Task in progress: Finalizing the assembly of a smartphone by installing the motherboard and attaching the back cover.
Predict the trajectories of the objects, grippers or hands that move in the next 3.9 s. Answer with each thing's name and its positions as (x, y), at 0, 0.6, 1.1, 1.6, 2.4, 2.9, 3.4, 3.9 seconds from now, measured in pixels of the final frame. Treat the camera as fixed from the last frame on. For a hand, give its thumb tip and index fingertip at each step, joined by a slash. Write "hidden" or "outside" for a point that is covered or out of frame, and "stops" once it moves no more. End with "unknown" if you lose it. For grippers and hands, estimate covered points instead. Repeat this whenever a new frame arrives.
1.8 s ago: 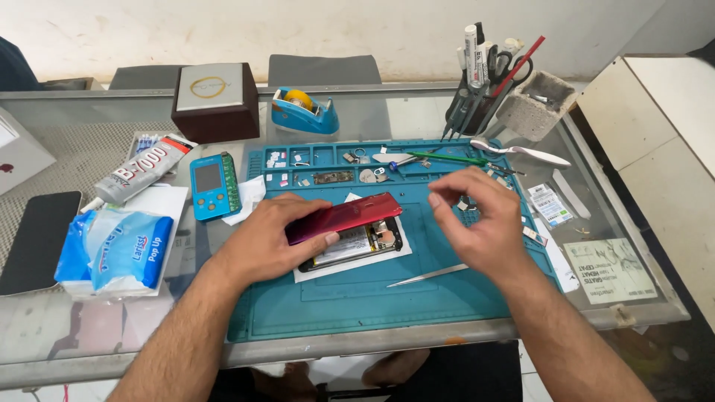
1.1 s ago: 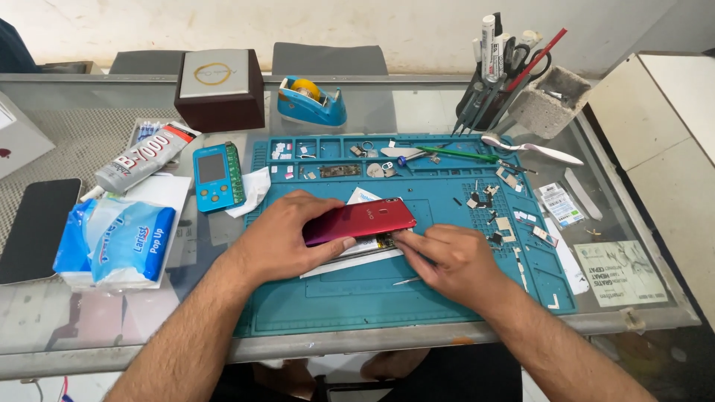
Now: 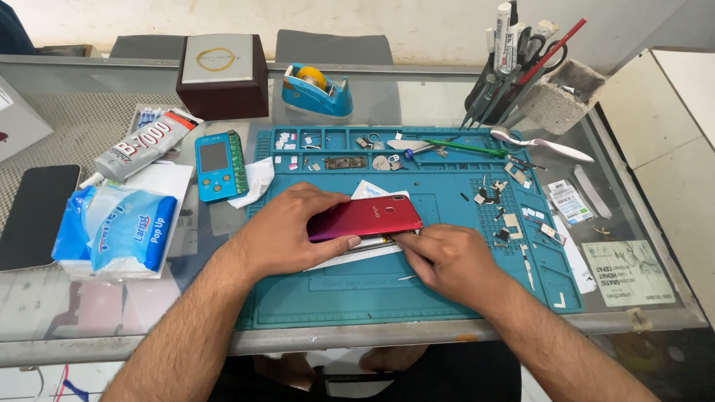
red Vivo smartphone with back cover: (364, 220) (363, 221) (365, 222) (371, 225) (382, 175) (375, 176) (366, 171) (380, 170)
left hand: (354, 241)/(350, 201) (354, 241)/(350, 200) (355, 248)/(348, 198) (356, 266)/(350, 194) (402, 227)/(350, 178) (321, 138)/(389, 154) (347, 154)/(385, 145) (378, 162)/(369, 136)
right hand: (404, 245)/(395, 241) (402, 249)/(395, 243) (417, 255)/(406, 249) (429, 227)/(424, 223) (378, 175)/(374, 165) (358, 143)/(361, 135) (366, 207)/(387, 153) (372, 205)/(383, 144)

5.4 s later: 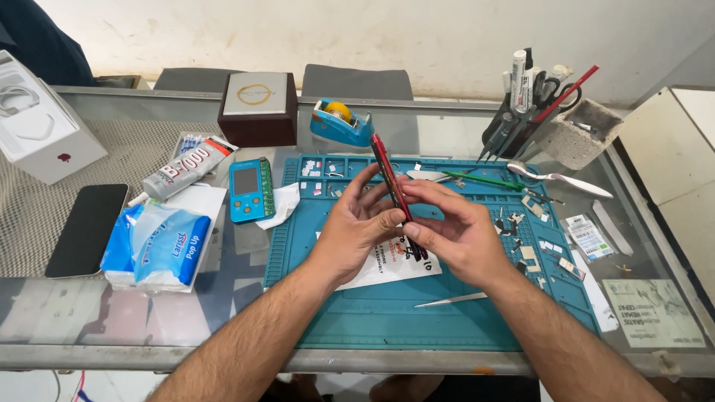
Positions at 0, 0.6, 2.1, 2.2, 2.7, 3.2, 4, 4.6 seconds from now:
red Vivo smartphone with back cover: (395, 195) (393, 191) (384, 188) (384, 189) (370, 184) (374, 183) (424, 210) (419, 209)
left hand: (409, 213)/(380, 164) (408, 213)/(378, 162) (405, 209)/(377, 162) (401, 202)/(372, 163) (372, 176)/(359, 173) (396, 193)/(367, 168) (428, 248)/(396, 178) (433, 250)/(395, 178)
right hand: (399, 228)/(401, 186) (403, 230)/(403, 187) (399, 229)/(393, 192) (396, 231)/(392, 190) (393, 225)/(391, 196) (402, 220)/(396, 196) (407, 199)/(419, 176) (406, 180)/(407, 172)

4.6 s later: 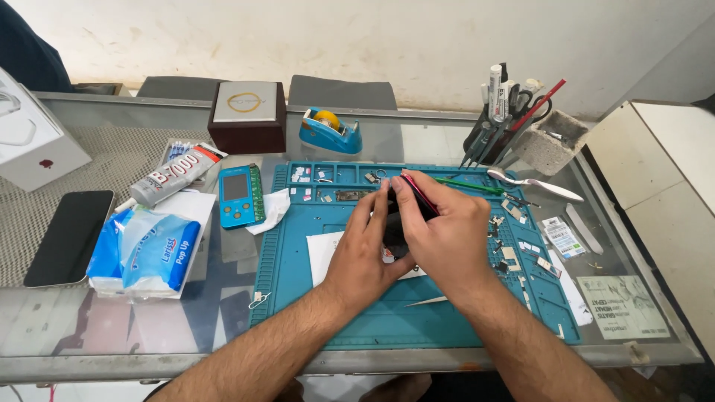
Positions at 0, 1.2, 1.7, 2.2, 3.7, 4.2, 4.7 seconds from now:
red Vivo smartphone with back cover: (408, 210) (363, 185) (364, 186) (350, 179) (347, 206) (357, 218) (355, 194)
left hand: (421, 250)/(384, 182) (387, 202)/(344, 166) (391, 206)/(352, 164) (383, 207)/(343, 162) (345, 188)/(352, 187) (365, 198)/(371, 199) (335, 176)/(369, 187)
right hand: (396, 182)/(397, 175) (389, 228)/(381, 190) (394, 231)/(384, 190) (359, 185)/(362, 165) (378, 229)/(370, 214) (369, 254)/(366, 241) (387, 227)/(384, 208)

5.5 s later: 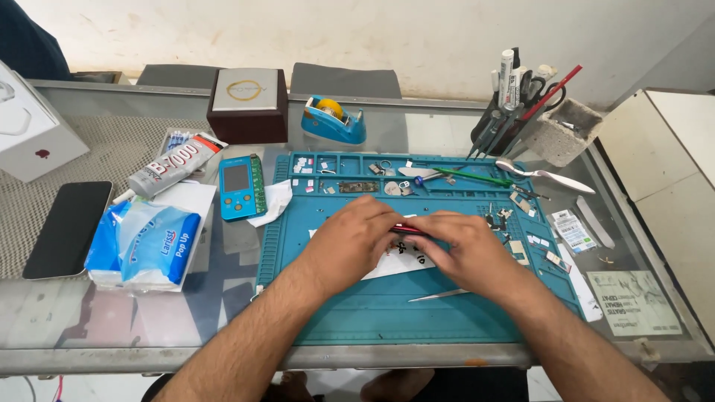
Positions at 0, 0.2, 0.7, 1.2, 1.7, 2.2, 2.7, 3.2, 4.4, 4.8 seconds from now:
red Vivo smartphone with back cover: (404, 229) (400, 233) (381, 230) (370, 225) (363, 226) (382, 224) (375, 217) (388, 214) (374, 222) (363, 222)
left hand: (395, 235)/(402, 220) (379, 236)/(388, 226) (360, 237)/(372, 220) (357, 231)/(368, 213) (365, 234)/(375, 211) (352, 225)/(365, 206) (363, 229)/(371, 207) (373, 238)/(375, 196) (355, 217)/(369, 206) (355, 219)/(372, 215)
right hand: (410, 239)/(398, 221) (411, 240)/(397, 224) (399, 242)/(390, 220) (391, 230)/(377, 219) (380, 231)/(366, 221) (386, 225)/(369, 207) (398, 223)/(392, 206) (425, 214)/(420, 198) (386, 232)/(377, 211) (370, 223)/(361, 218)

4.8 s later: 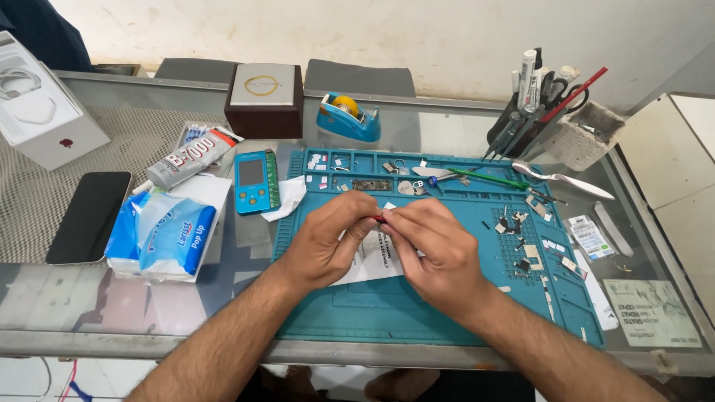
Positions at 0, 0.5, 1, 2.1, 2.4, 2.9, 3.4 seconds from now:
red Vivo smartphone with back cover: (380, 220) (368, 206) (365, 212) (378, 221) (378, 221) (374, 219) (373, 217)
left hand: (372, 217)/(389, 214) (367, 193)/(358, 167) (357, 194)/(351, 160) (373, 214)/(367, 162) (373, 215)/(365, 162) (372, 219)/(361, 159) (375, 222)/(362, 160)
right hand: (387, 221)/(379, 216) (371, 224)/(371, 208) (378, 238)/(378, 231) (375, 242)/(386, 244) stops

